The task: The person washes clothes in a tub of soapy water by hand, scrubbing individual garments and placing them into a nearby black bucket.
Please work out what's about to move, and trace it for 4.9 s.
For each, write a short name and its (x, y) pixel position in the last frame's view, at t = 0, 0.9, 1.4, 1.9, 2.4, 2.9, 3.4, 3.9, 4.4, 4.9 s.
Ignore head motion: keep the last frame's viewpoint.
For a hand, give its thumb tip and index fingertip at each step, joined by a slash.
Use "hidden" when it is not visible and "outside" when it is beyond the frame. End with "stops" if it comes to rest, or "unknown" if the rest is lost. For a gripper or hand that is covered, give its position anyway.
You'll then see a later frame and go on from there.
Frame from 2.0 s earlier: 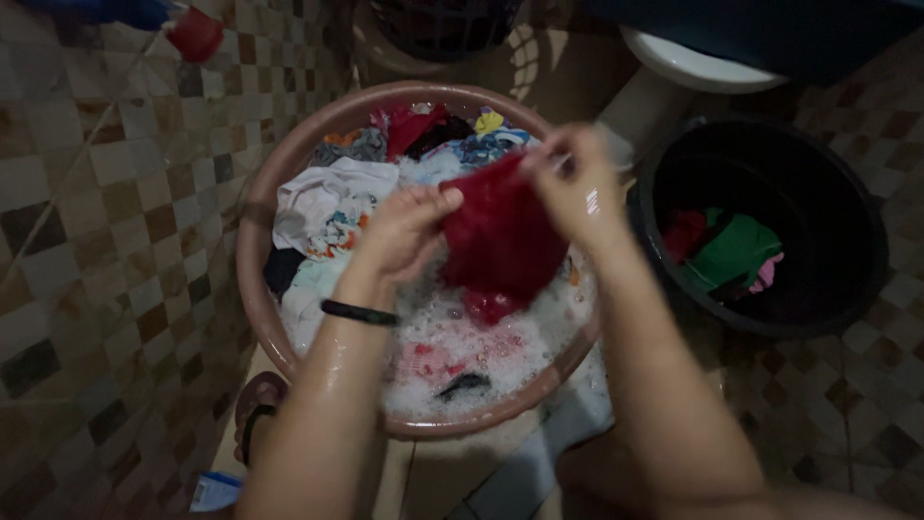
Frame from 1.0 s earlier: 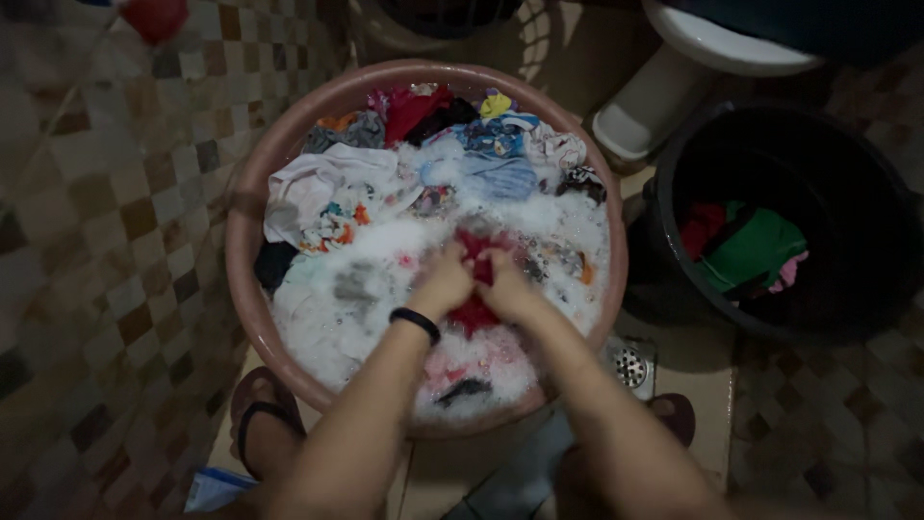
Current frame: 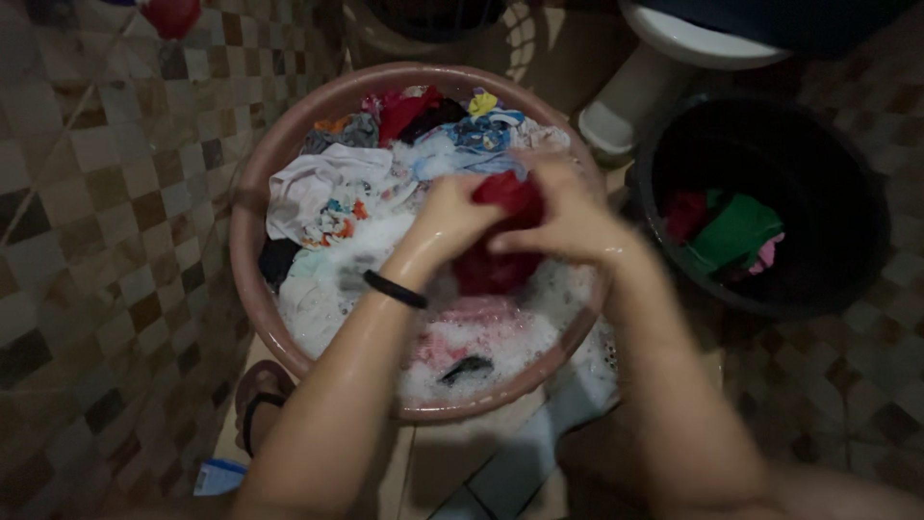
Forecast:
dark red garment: (500, 231) (457, 240) (492, 244) (474, 231) (513, 212) (447, 232) (488, 231) (481, 208) (512, 261) (479, 254)
left hand: (500, 210)/(501, 203) (472, 192)/(468, 207) (464, 266)/(461, 263) (483, 189)/(481, 186) (529, 163)/(544, 162) (465, 195)/(474, 198) (499, 205)/(498, 195) (438, 141)/(472, 148) (481, 221)/(495, 215) (473, 259)/(476, 252)
right hand: (510, 233)/(518, 160) (467, 221)/(477, 215) (471, 275)/(488, 238) (489, 200)/(483, 185) (504, 227)/(512, 182) (437, 231)/(442, 224) (551, 165)/(534, 174) (502, 252)/(495, 214) (465, 244)/(471, 244) (505, 263)/(530, 227)

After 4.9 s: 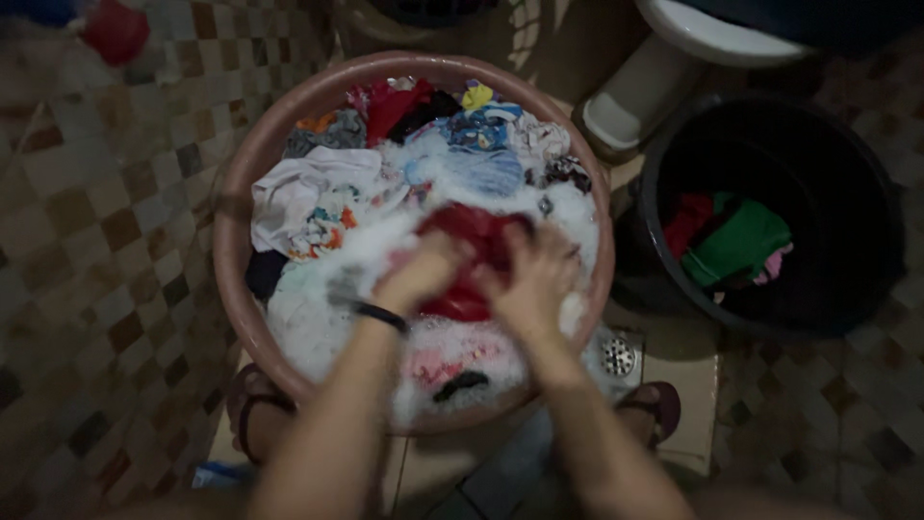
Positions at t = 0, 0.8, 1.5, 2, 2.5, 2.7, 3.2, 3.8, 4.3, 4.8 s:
dark red garment: (469, 257) (443, 249) (429, 222) (498, 226) (580, 234) (670, 174) (700, 247) stops
white garment with orange trim: (561, 276) (561, 276) (561, 276) (561, 276) (561, 270) (561, 268) (560, 264) (487, 209) (461, 264) (483, 270)
left hand: (463, 261)/(467, 254) (483, 261)/(484, 251) (422, 182)/(437, 196) (491, 167)/(500, 188) (609, 229)/(587, 220) (668, 206)/(648, 151) (541, 252)/(547, 258) (464, 183)/(494, 179) (462, 205)/(469, 214) (462, 288)/(455, 271)
right hand: (496, 267)/(523, 229) (507, 218)/(537, 207) (439, 242)/(451, 202) (466, 242)/(511, 179) (517, 234)/(517, 206) (611, 204)/(590, 187) (616, 199)/(586, 174) (456, 225)/(482, 191) (443, 263)/(453, 254) (471, 284)/(481, 252)

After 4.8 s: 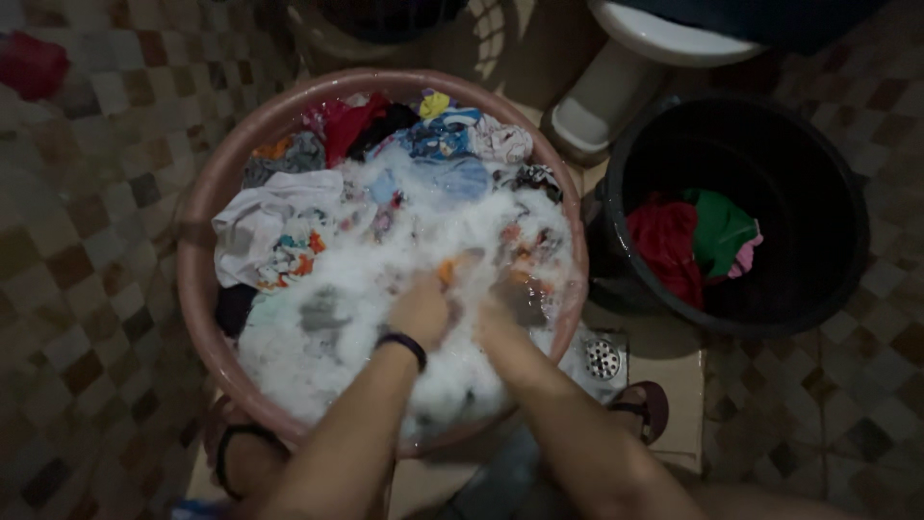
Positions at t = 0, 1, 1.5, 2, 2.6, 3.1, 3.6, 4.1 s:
white garment with orange trim: (459, 277) (515, 127) (475, 226) (469, 246) (481, 223) (429, 237) (460, 254) (463, 278)
left hand: (442, 297)/(435, 280) (430, 252)/(432, 232) (438, 284)/(439, 282) (453, 221)/(448, 229) (428, 229)/(443, 219) (386, 184)/(418, 183) (456, 256)/(441, 253) (456, 320)/(449, 315)
right hand: (449, 292)/(458, 260) outside (467, 283)/(480, 272) (475, 253)/(483, 217) (511, 179)/(522, 163) (473, 206)/(450, 207) (484, 289)/(496, 243) (462, 306)/(469, 281)

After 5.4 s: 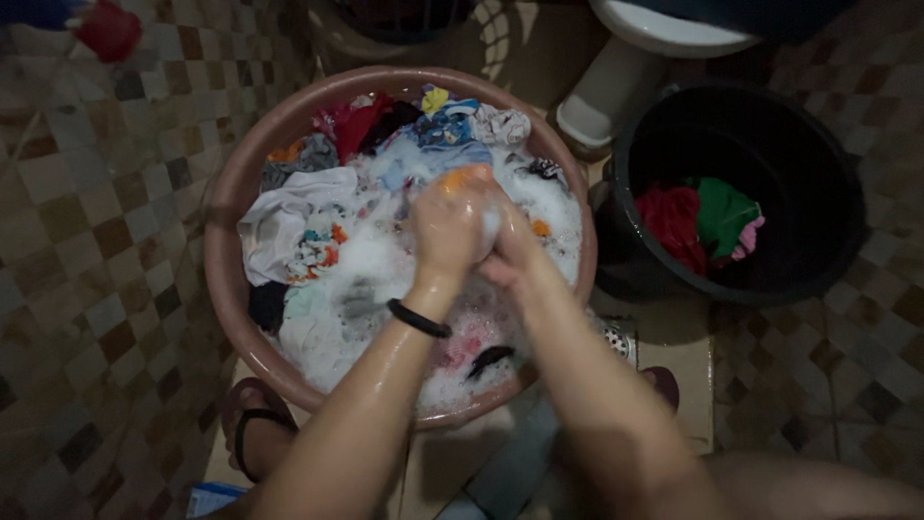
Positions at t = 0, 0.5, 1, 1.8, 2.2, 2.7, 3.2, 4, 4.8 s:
white garment with orange trim: (476, 214) (519, 260) (709, 159) (689, 226) stops
orange patterned garment: hidden hidden hidden (463, 265) (463, 170) (450, 239) (459, 247) (426, 235) (471, 242)
left hand: (474, 182)/(479, 185) (531, 256)/(517, 249) (538, 203)/(541, 194) (443, 277)/(437, 278) (401, 144)/(431, 145) (441, 209)/(449, 211) (430, 211)/(437, 220) (437, 197)/(455, 200) (435, 196)/(431, 197)
right hand: (487, 176)/(448, 183) (467, 200)/(441, 209) (671, 186)/(652, 153) (466, 290)/(474, 265) (500, 230)/(496, 200) (437, 221)/(444, 217) (491, 203)/(502, 214) (402, 255)/(410, 232) (521, 231)/(526, 219)

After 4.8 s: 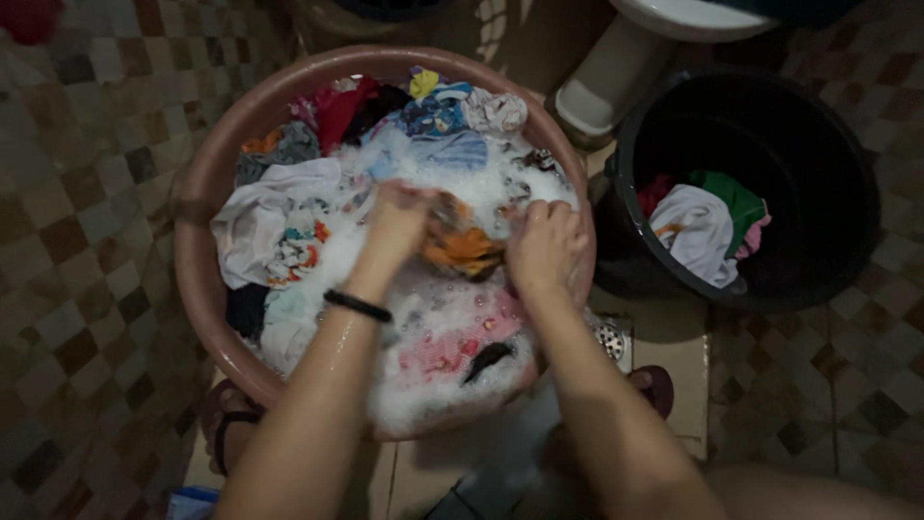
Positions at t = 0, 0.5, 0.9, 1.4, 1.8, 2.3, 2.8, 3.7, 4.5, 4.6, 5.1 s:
orange patterned garment: (462, 243) (457, 276) (445, 187) (434, 188) (431, 248) (444, 215) (426, 217) (422, 181) (452, 256) (454, 264) (453, 272)
left hand: (423, 194)/(419, 194) (452, 273)/(446, 271) (386, 98)/(407, 93) (404, 128)/(429, 154) (444, 180)/(448, 203) (501, 276)/(504, 275) (444, 196)/(474, 211) (363, 136)/(404, 133) (417, 200)/(434, 213) (429, 219)/(432, 230) (454, 242)/(459, 245)
right hand: (514, 231)/(520, 219) (464, 283)/(469, 276) (506, 201)/(498, 190) (474, 226)/(466, 209) (417, 237)/(425, 223) (452, 187)/(461, 176) (412, 213)/(426, 205) (505, 221)/(495, 182) (489, 221)/(506, 214) (476, 261)/(487, 228) (452, 274)/(447, 263)

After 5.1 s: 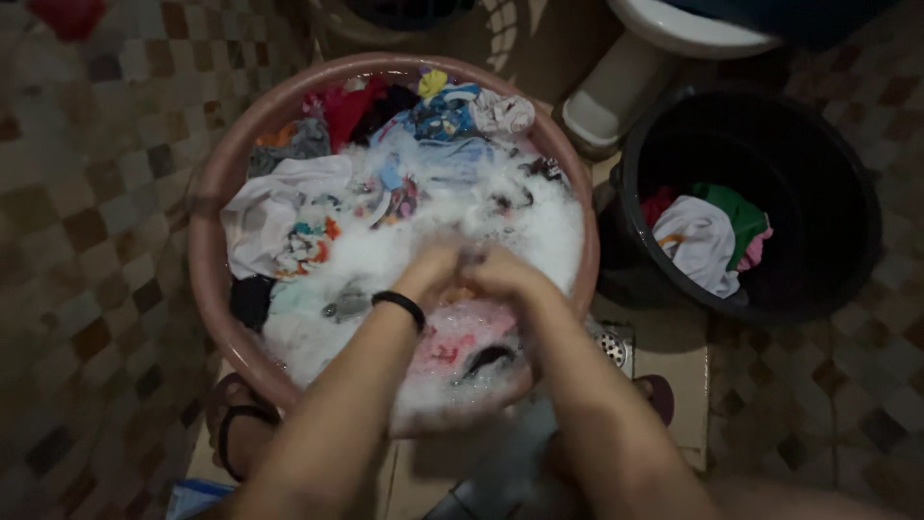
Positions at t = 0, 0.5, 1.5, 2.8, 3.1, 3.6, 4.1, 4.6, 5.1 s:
orange patterned garment: (462, 277) (536, 174) (474, 227) (440, 224) (455, 217) (512, 275) (558, 205) (710, 288) (710, 288)
pink garment: (458, 341) (458, 341) (458, 341) (458, 341) (458, 341) (458, 341) (458, 341) (481, 320) (462, 292)
left hand: (463, 247)/(469, 250) (462, 230)/(464, 213) (387, 206)/(405, 195) (408, 178)/(429, 192) (418, 165)/(438, 177) (528, 268)/(516, 267) (487, 162)/(496, 157) (461, 293)/(462, 276) (474, 214)/(468, 220)
right hand: (461, 278)/(456, 268) (610, 127)/(589, 128) (607, 208)/(603, 191) (440, 228)/(448, 207) (451, 216)/(462, 188) (475, 209)/(463, 221) (573, 210)/(531, 196) (520, 247)/(501, 249) (470, 256)/(464, 240)

